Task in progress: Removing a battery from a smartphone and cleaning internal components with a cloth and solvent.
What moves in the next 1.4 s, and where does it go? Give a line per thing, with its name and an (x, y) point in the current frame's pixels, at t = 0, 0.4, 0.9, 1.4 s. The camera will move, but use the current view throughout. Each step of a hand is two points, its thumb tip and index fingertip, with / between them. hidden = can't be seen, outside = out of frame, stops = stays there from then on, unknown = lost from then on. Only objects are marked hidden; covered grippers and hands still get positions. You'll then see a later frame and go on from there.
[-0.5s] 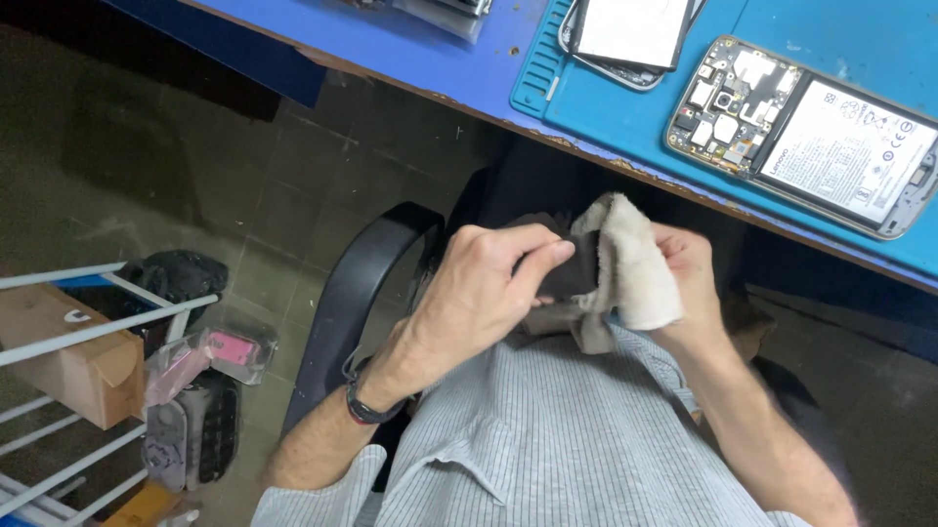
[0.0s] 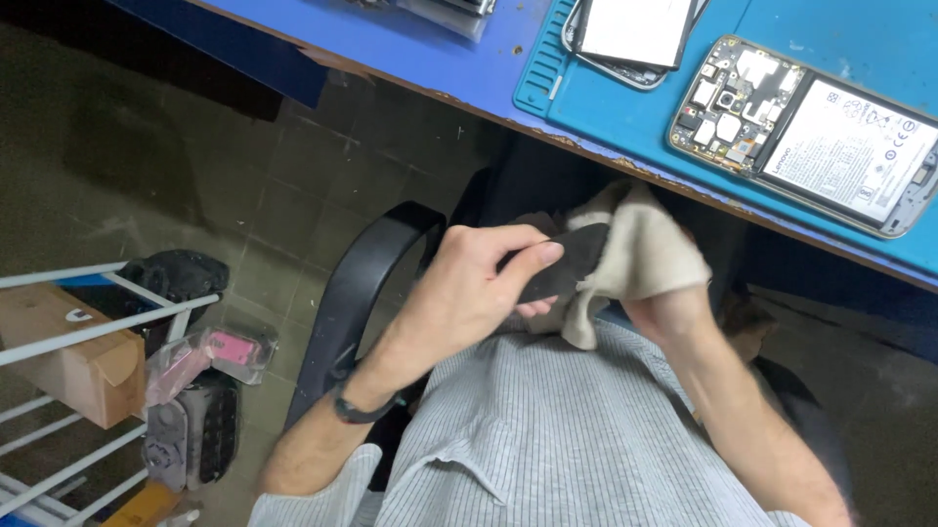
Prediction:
dark flat phone part: (564, 262) (553, 230) (537, 251) (537, 254)
beige cleaning cloth: (638, 256) (638, 263) (610, 279) (603, 268)
left hand: (551, 252)/(566, 272) (531, 252)/(549, 239) (552, 288)/(566, 272) (536, 294)/(554, 276)
right hand: (596, 233)/(595, 227) (595, 255)/(593, 231) (574, 266)/(575, 260) (605, 226)/(587, 253)

